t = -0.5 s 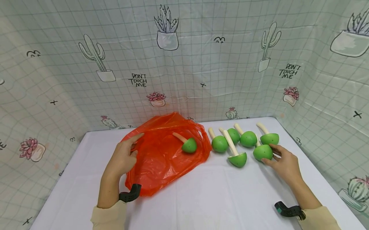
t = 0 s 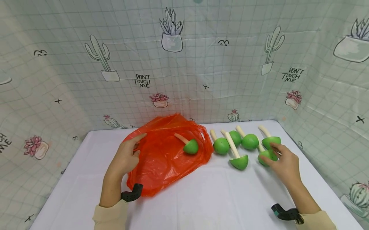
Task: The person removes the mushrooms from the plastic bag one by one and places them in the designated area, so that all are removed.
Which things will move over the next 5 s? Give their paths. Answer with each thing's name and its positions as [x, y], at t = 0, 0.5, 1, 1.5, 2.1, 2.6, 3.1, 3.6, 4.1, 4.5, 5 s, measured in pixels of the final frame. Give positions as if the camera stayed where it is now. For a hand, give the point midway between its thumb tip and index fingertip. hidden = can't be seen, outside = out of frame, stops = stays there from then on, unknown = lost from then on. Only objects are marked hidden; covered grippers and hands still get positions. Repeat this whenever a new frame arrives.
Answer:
toy mushroom with green cap and white stem: [189, 144] [189, 144] [189, 144] [189, 144] [188, 143] [188, 144] [186, 144] [188, 145] [199, 145] [228, 143] [256, 149]
right hand: [265, 149] [225, 144] [197, 145] [192, 143] [191, 144] [191, 145] [189, 143] [191, 144] [204, 145] [232, 143] [259, 149]

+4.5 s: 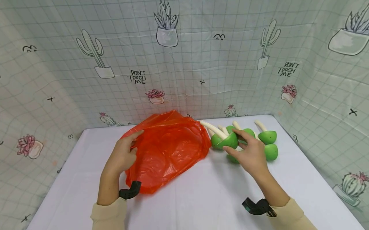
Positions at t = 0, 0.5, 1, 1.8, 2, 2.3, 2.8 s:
toy mushroom with green cap and white stem: [225, 139] [252, 144] [261, 153] [258, 158] [257, 158] [255, 159] [254, 160]
right hand: [229, 138] [255, 144] [264, 152] [262, 157] [261, 158] stops

